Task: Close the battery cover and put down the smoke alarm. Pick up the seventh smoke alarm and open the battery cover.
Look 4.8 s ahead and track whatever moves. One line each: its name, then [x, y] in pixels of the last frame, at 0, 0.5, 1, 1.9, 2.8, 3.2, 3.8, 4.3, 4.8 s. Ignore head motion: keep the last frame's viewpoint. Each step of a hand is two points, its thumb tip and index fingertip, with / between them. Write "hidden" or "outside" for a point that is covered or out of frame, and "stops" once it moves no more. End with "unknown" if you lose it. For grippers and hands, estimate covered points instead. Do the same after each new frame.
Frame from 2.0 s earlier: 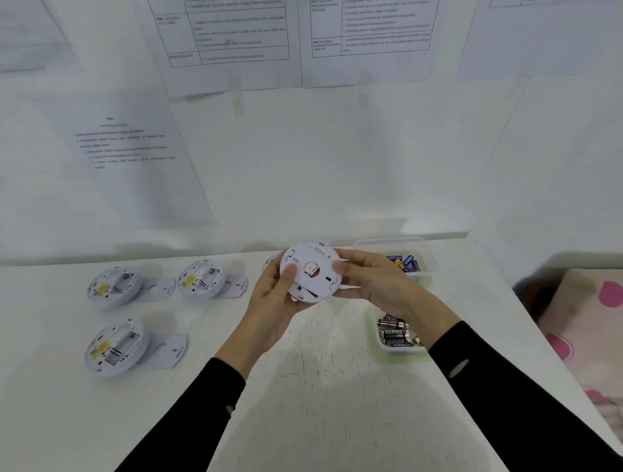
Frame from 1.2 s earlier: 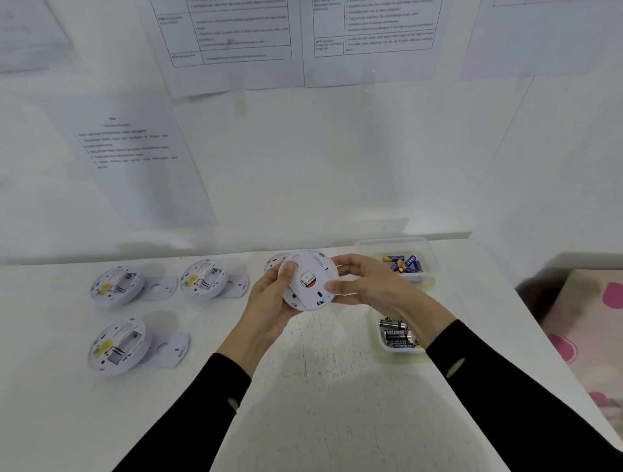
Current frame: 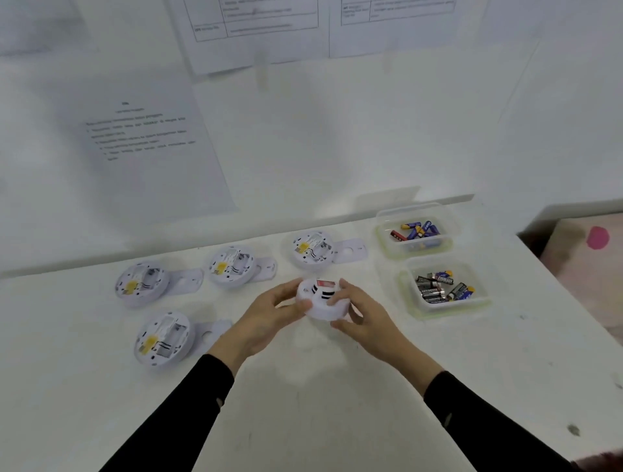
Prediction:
white round smoke alarm: [323, 298] [327, 305] [326, 310] [328, 304] stops
white round smoke alarm: [165, 340] [165, 340] [165, 340] [165, 340] [158, 334] [234, 288] [380, 255] [416, 236] [373, 213]
white plastic battery cover: [212, 336] [212, 336] [212, 336] [212, 336] [213, 337] [295, 330] [389, 341] stops
left hand: [309, 301]/[308, 282] [313, 329]/[305, 298] [314, 340]/[313, 288] [303, 323]/[289, 291] [174, 350]/[139, 313] [252, 303]/[224, 268] [405, 286]/[370, 223] [439, 237]/[395, 202] [355, 203]/[371, 204]
right hand: [334, 323]/[330, 300] [341, 323]/[345, 281] [323, 343]/[345, 293] [335, 314]/[333, 273] [214, 351]/[207, 318] [297, 350]/[291, 318] [400, 346]/[389, 323] [441, 226]/[426, 223] [434, 200]/[427, 197]

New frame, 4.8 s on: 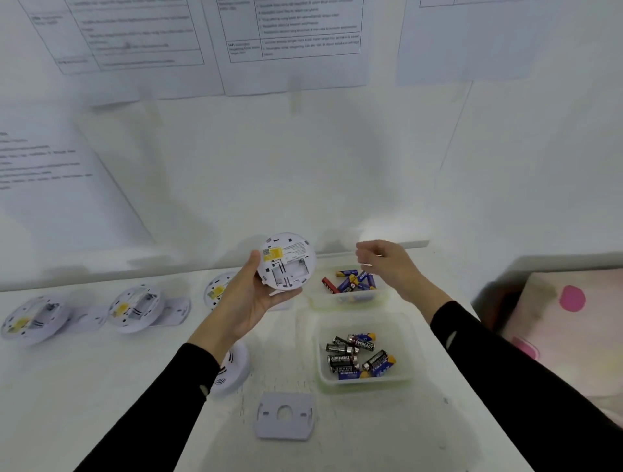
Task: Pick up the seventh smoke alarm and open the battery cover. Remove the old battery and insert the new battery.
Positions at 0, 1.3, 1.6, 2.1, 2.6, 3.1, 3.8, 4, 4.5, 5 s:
white round smoke alarm: [287, 262] [294, 265] [294, 259] [287, 255] [285, 259] [291, 262] [307, 264] [311, 264] [292, 275] [206, 323]
red AA battery: [329, 285] [304, 276] [302, 273] [297, 267] [294, 271] [299, 275] [320, 276] [325, 276] [274, 306] [218, 340]
blue and yellow AA battery: hidden hidden hidden hidden hidden [323, 267] [312, 268] [316, 269] [296, 280] [211, 328]
left hand: [258, 252]/[283, 252] [274, 257]/[288, 253] [275, 254]/[283, 245] [265, 249]/[273, 243] [263, 253]/[273, 248] [272, 255]/[283, 252] [286, 257]/[298, 253] [287, 256]/[299, 250] [269, 264]/[284, 262] [176, 316]/[197, 309]
right hand: [360, 252]/[356, 246] [314, 269]/[316, 262] [310, 263]/[315, 263] [320, 264]/[317, 252] [345, 271]/[348, 278] [329, 255]/[327, 247] [298, 275]/[332, 235] [302, 280]/[334, 240] [295, 292]/[328, 251] [270, 452]/[271, 405]

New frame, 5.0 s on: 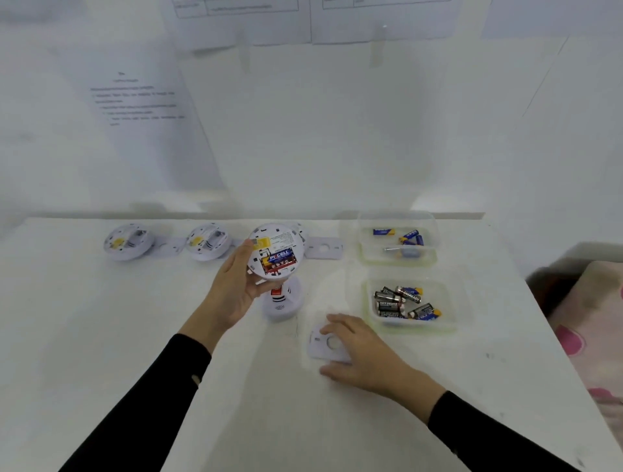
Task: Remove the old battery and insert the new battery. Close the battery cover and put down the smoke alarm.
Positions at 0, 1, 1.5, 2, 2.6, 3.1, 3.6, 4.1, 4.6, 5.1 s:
white round smoke alarm: [275, 251] [167, 272] [156, 264] [160, 254] [162, 251] [166, 254] [152, 251] [144, 296] stops
white plastic battery cover: [331, 344] [165, 271] [156, 264] [164, 252] [169, 250] [172, 255] hidden hidden hidden hidden
left hand: [251, 242]/[267, 240] [141, 253]/[183, 247] [148, 253]/[166, 237] [145, 240]/[166, 232] [149, 235]/[174, 230] [149, 240]/[177, 236] [159, 251]/[164, 229] [118, 276]/[138, 278] [118, 293]/[129, 285] [134, 255]/[110, 229]
right hand: [321, 366]/[321, 332] [143, 281]/[162, 259] [136, 274]/[153, 252] [170, 250]/[185, 230] [173, 254]/[183, 233] [179, 259]/[187, 243] [180, 234]/[182, 247] [164, 282]/[158, 277] [159, 279]/[161, 277] [149, 244]/[151, 239]

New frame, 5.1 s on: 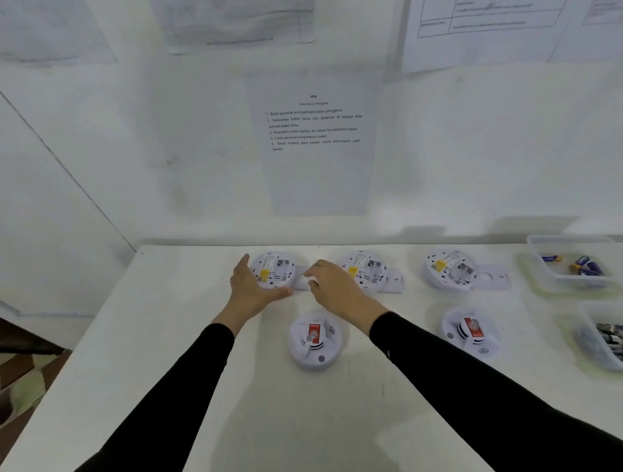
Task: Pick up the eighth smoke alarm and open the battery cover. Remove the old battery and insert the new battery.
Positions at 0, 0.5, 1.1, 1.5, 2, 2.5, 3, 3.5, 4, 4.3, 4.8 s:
white round smoke alarm: [273, 272] [263, 262] [450, 282] [552, 312] [557, 291] [559, 275] [570, 275] [585, 271] [582, 268] [574, 267] [576, 263]
white plastic battery cover: [305, 278] [299, 275] [511, 340] [540, 383] [546, 382] stops
blue and yellow AA battery: hidden hidden hidden hidden hidden hidden [602, 274] [580, 267] [581, 268] [572, 267] [573, 264]
blue and yellow AA battery: hidden hidden hidden hidden hidden hidden hidden hidden hidden [580, 266] [618, 249]
left hand: [298, 291]/[250, 260] [286, 280]/[255, 263] [468, 314]/[424, 255] [583, 351]/[510, 278] [581, 321]/[515, 261] [581, 305]/[519, 249] [590, 304]/[535, 254] [613, 300]/[538, 249] [603, 302]/[541, 245] [593, 301]/[535, 243] [602, 295]/[531, 241]
right hand: [311, 277]/[304, 271] [307, 287]/[305, 257] [525, 365]/[510, 328] [573, 412]/[555, 389] [610, 267]/[587, 262] [566, 257]/[555, 258] [604, 286]/[616, 288] [599, 282]/[577, 257] [596, 270]/[564, 263] [596, 260]/[578, 266] [622, 246]/[622, 235]

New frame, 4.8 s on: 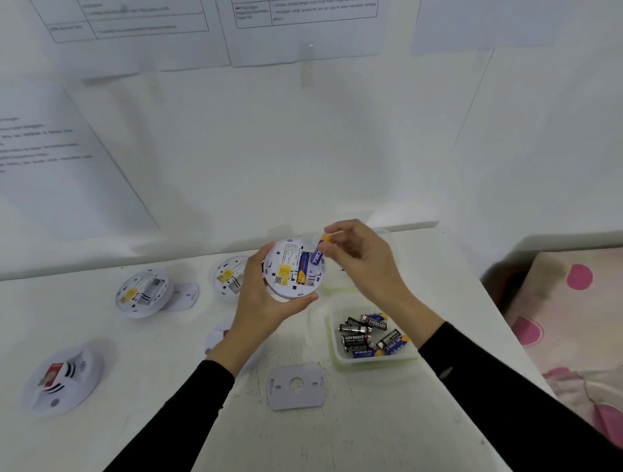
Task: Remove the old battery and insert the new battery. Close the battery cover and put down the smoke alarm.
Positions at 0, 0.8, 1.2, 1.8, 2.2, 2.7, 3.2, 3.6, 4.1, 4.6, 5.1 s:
white round smoke alarm: [294, 268] [294, 262] [258, 267] [257, 279] [293, 278] [300, 280] [306, 285] [306, 286] [307, 294] [305, 297] [288, 282]
white plastic battery cover: [296, 386] [296, 386] [290, 387] [304, 295] [297, 274] [303, 275] [308, 281] [308, 282] [308, 291] [304, 295] hidden
blue and yellow AA battery: [303, 267] [303, 261] [266, 266] [267, 279] hidden hidden hidden hidden hidden hidden hidden
blue and yellow AA battery: [320, 250] [312, 265] [276, 267] [276, 271] hidden hidden hidden hidden hidden hidden hidden
left hand: [316, 296]/[275, 247] [318, 288]/[273, 239] [279, 298]/[234, 245] [283, 312]/[236, 261] [314, 312]/[272, 253] [321, 322]/[287, 256] [288, 293]/[287, 259] [291, 294]/[289, 260] [289, 290]/[290, 264] [283, 287]/[293, 277] [246, 258]/[279, 274]
right hand: [322, 247]/[325, 236] [324, 273]/[309, 250] [295, 399]/[281, 369] [297, 318]/[295, 277] [288, 296]/[290, 278] [313, 276]/[314, 255] [324, 276]/[314, 271] [322, 276]/[313, 272] [319, 284]/[311, 280] [319, 297]/[313, 286] [299, 293]/[300, 273]

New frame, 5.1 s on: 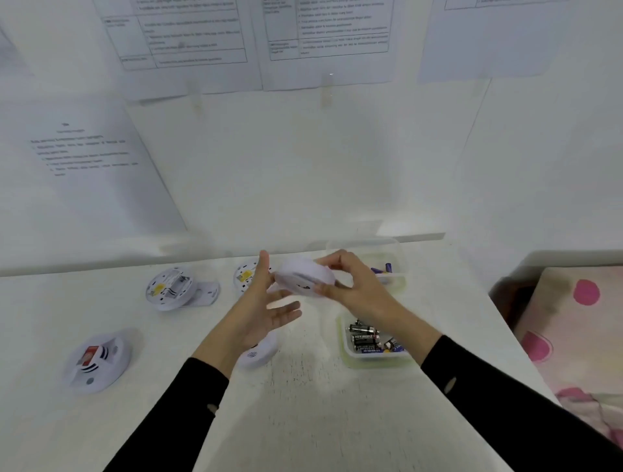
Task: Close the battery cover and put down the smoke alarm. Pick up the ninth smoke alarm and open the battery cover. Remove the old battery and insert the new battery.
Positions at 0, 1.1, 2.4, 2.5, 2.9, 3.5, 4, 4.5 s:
white round smoke alarm: [305, 277] [104, 293] stops
white round smoke alarm: [171, 289] [171, 289] [162, 301] [160, 286] [252, 285] [288, 291] [300, 274] [304, 269]
white plastic battery cover: [205, 293] hidden [186, 314] [184, 312] [279, 367] [321, 389] stops
left hand: [268, 254]/[296, 272] [85, 293]/[90, 295] [163, 321]/[149, 275] [165, 307]/[146, 265] [261, 312]/[239, 258] [311, 316]/[273, 267] [315, 304]/[284, 250] [323, 294]/[289, 248]
right hand: [315, 287]/[316, 268] [159, 311]/[175, 276] [171, 332]/[182, 291] [173, 328]/[181, 287] [279, 389]/[273, 351] [341, 314]/[327, 312] [360, 270]/[354, 272] [338, 243]/[341, 236]

